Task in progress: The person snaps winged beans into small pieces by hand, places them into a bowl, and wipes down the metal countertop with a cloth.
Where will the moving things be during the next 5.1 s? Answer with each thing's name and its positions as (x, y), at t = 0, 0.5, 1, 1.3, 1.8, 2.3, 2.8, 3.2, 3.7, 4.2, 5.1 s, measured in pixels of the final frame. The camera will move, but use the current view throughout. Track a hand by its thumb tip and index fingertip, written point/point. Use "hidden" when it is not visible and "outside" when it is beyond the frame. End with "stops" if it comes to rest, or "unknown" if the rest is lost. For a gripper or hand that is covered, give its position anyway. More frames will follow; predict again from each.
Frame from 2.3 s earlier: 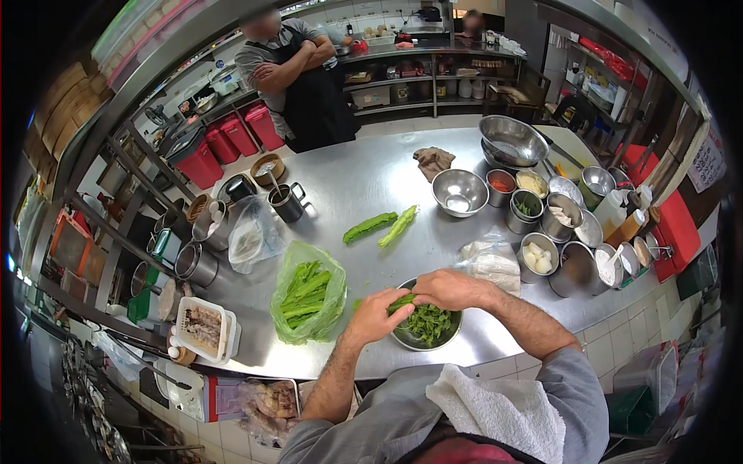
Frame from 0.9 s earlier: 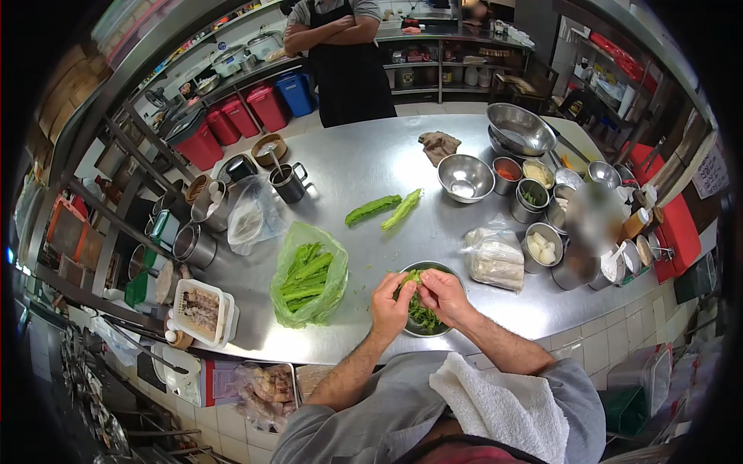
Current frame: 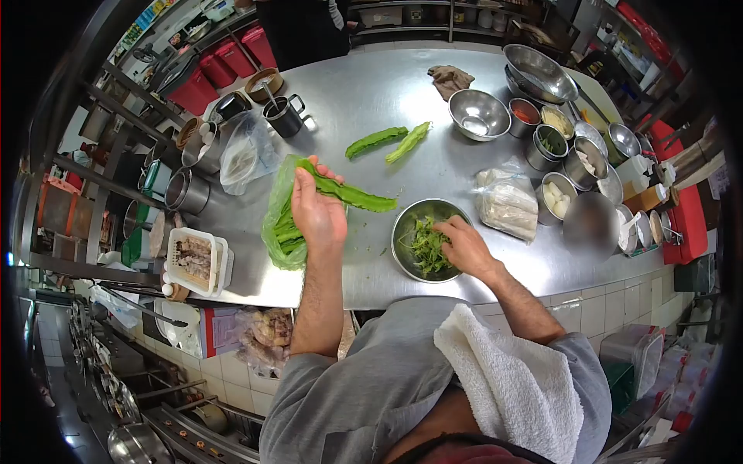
green winged bean: (346, 193) (389, 215) (400, 228) (385, 240) (385, 247) (334, 193) hidden hidden hidden hidden hidden
pale green winged bean: (409, 143) (409, 143) (409, 143) (409, 143) (409, 143) (409, 143) (409, 143) (410, 141) (394, 144) (418, 212) (414, 229)
left hand: (297, 170)/(312, 157) (349, 189)/(335, 171) (426, 242)/(427, 222) (426, 249)/(426, 234) (421, 253)/(422, 240) (307, 182)/(302, 171) (324, 201)/(312, 192) (334, 205)/(325, 193) (382, 200)/(372, 179) (410, 219)/(409, 205) (416, 245)/(415, 234)
right hand: (440, 247)/(437, 227) (427, 245)/(437, 238) (440, 241)/(451, 237) (434, 246)/(444, 242) (428, 244)/(433, 257) (431, 260)/(426, 258) (432, 242)/(425, 232) (407, 170)/(395, 159) (394, 146)/(393, 139) (422, 221)/(425, 207) (418, 237)/(420, 255)

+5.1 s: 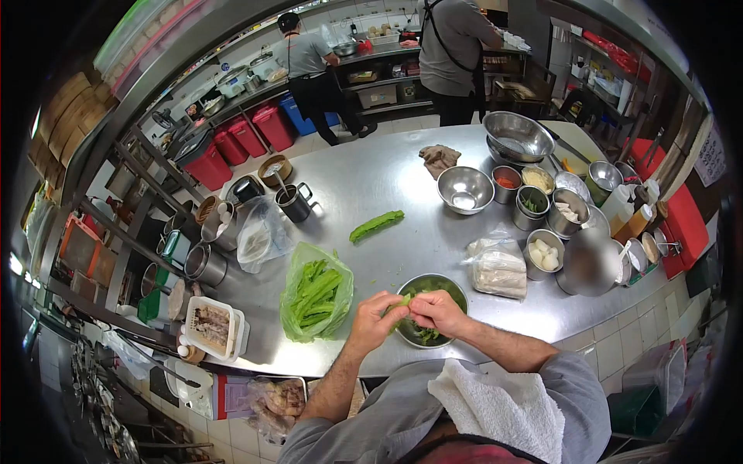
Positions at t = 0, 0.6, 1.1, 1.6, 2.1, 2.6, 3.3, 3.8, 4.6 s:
pale green winged bean: (404, 300) (313, 267) (353, 274) (389, 300) (413, 301) (310, 260) (311, 290) stops
green winged bean: (376, 224) (376, 224) (376, 224) (376, 224) (376, 224) (376, 224) (375, 223) (385, 239) (402, 271)
left hand: (408, 314)/(407, 305) (276, 260)/(279, 253) (315, 266)/(318, 259) (421, 305)/(424, 283) (421, 307)/(418, 294) (313, 259)/(302, 255) (389, 233)/(384, 221) (391, 241)/(385, 230) (410, 278)/(407, 260)
right hand: (409, 307)/(412, 322) (442, 301)/(450, 304) (407, 302)/(409, 283) (431, 302)/(440, 300) (424, 299)/(426, 309) (431, 321)/(429, 312) (433, 313)/(425, 306) (441, 318)/(436, 307) (425, 267)/(428, 263)

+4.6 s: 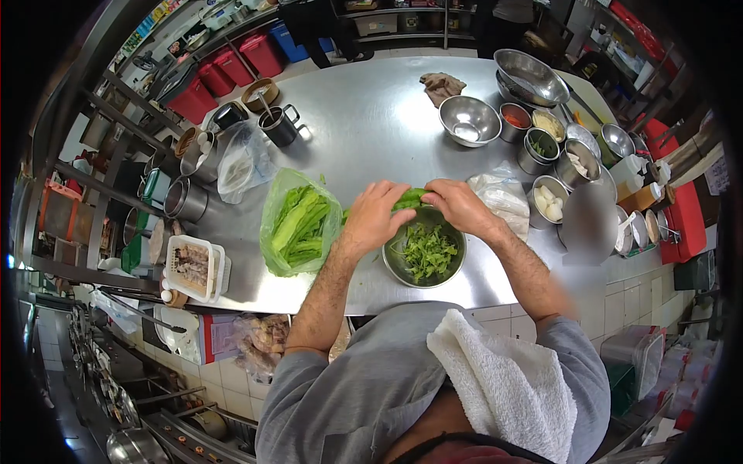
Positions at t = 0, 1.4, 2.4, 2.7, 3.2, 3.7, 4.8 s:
green winged bean: (397, 201) (394, 233) (387, 245) (405, 213) (296, 187) (370, 205) (376, 258)
left hand: (406, 209)/(404, 188) (421, 232)/(420, 222) (421, 247)/(421, 237) (407, 214)/(405, 207) (249, 175)/(255, 170) (336, 186)/(340, 179) (414, 256)/(413, 245)
right hand: (424, 198)/(428, 194) (429, 232)/(430, 229) (432, 239)/(434, 251) (426, 232)/(425, 245) (458, 237)/(460, 241) (414, 227)/(415, 239) (423, 255)/(428, 255)

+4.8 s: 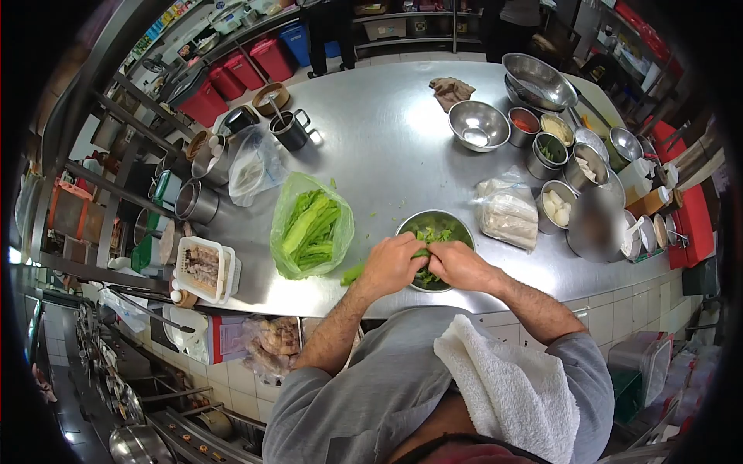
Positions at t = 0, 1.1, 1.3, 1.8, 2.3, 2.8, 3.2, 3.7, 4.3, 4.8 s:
green winged bean: (385, 262) (390, 254) (317, 225) hidden hidden hidden hidden hidden hidden hidden
steel bowl of bean pieces: (435, 249) (435, 249) (435, 249) (435, 249) (435, 249) (435, 249) (434, 251) (381, 269) (350, 300) (334, 342)
green plastic bag of winged beans: (311, 226) (311, 226) (311, 226) (311, 226) (294, 227) (268, 218) (283, 213) stops
brown wiping cloth: (450, 92) (450, 92) (450, 92) (450, 92) (450, 92) (450, 92) (450, 92) (450, 92) (422, 89) (343, 187)
left hand: (422, 261)/(422, 249) (384, 224)/(388, 217) (284, 205)/(287, 195) (333, 233)/(318, 208) (257, 244)/(250, 242) (215, 241)/(212, 245) (271, 253)/(256, 250) (362, 269)/(337, 259) (327, 308)/(323, 302) (317, 358)/(314, 351)
right hand: (431, 259)/(436, 259) (417, 237)/(413, 249) (439, 250)/(440, 258) (405, 244)/(404, 217) (308, 168)/(311, 167) (266, 167)/(269, 152) (435, 227)/(429, 213) (394, 148)/(394, 139) (411, 87)/(412, 83) (348, 202)/(335, 191)

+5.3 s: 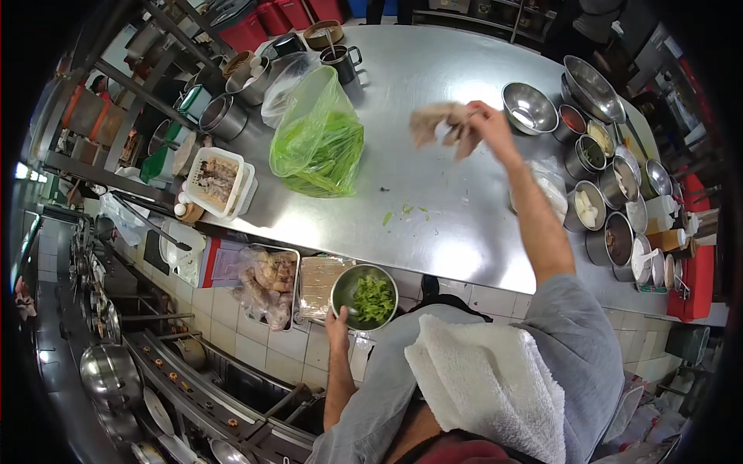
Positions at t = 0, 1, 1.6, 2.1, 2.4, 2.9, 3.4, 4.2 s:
steel bowl of bean pieces: (365, 297) (407, 281) (405, 281) (419, 288) (414, 288) (401, 291) (392, 298) (381, 207)
brown wiping cloth: (446, 125) (447, 151) (408, 235) (473, 165) (432, 214) (468, 247) (365, 277) (511, 146)
left hand: (344, 306)/(342, 300) (385, 279)/(384, 273) (382, 281)/(380, 272) (396, 284)/(395, 277) (391, 285)/(391, 278) (378, 291)/(377, 282) (372, 290)/(370, 278) (358, 224)/(354, 219)
right hand: (470, 118)/(465, 110) (442, 150)/(446, 134) (402, 242)/(387, 246) (475, 167)/(470, 156) (434, 227)/(431, 219) (487, 261)/(489, 247) (375, 303)/(367, 295) (472, 206)/(470, 203)

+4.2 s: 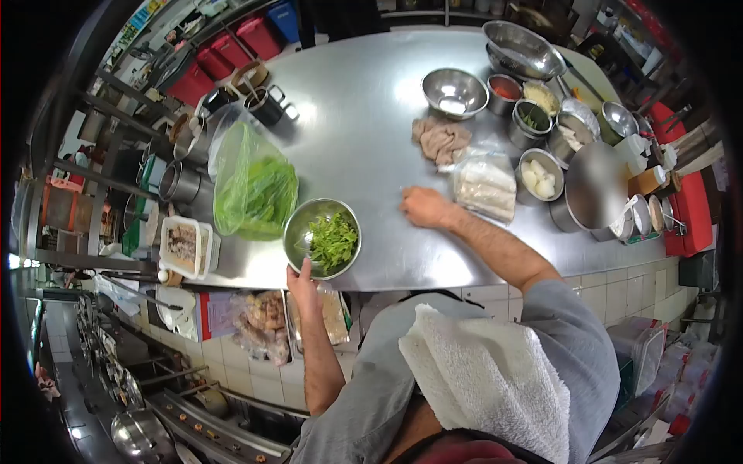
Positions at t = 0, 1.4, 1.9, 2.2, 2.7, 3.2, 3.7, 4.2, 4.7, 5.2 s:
steel bowl of bean pieces: (323, 238) (318, 211) (318, 211) (318, 211) (318, 211) (318, 211) (318, 211) (316, 211) (324, 213) (289, 266)
brown wiping cloth: (440, 139) (440, 139) (440, 139) (440, 139) (440, 139) (440, 139) (440, 139) (435, 134) (384, 145) (317, 222)
left hand: (305, 259)/(302, 255) (405, 214)/(405, 209) (407, 215)/(406, 213) (403, 211)/(401, 207) (402, 212)/(402, 208) (393, 188)/(393, 183) (352, 140)/(347, 138) (307, 228)/(310, 206) (294, 235)/(281, 236) (260, 286)/(261, 280)
right hand: (412, 212)/(410, 210) (433, 198)/(431, 191) (433, 198)/(431, 192) (434, 199)/(432, 192) (434, 199)/(432, 192) (433, 199)/(431, 192) (430, 198)/(427, 190) (429, 155)/(415, 136) (390, 149)/(377, 136) (329, 235)/(321, 237)

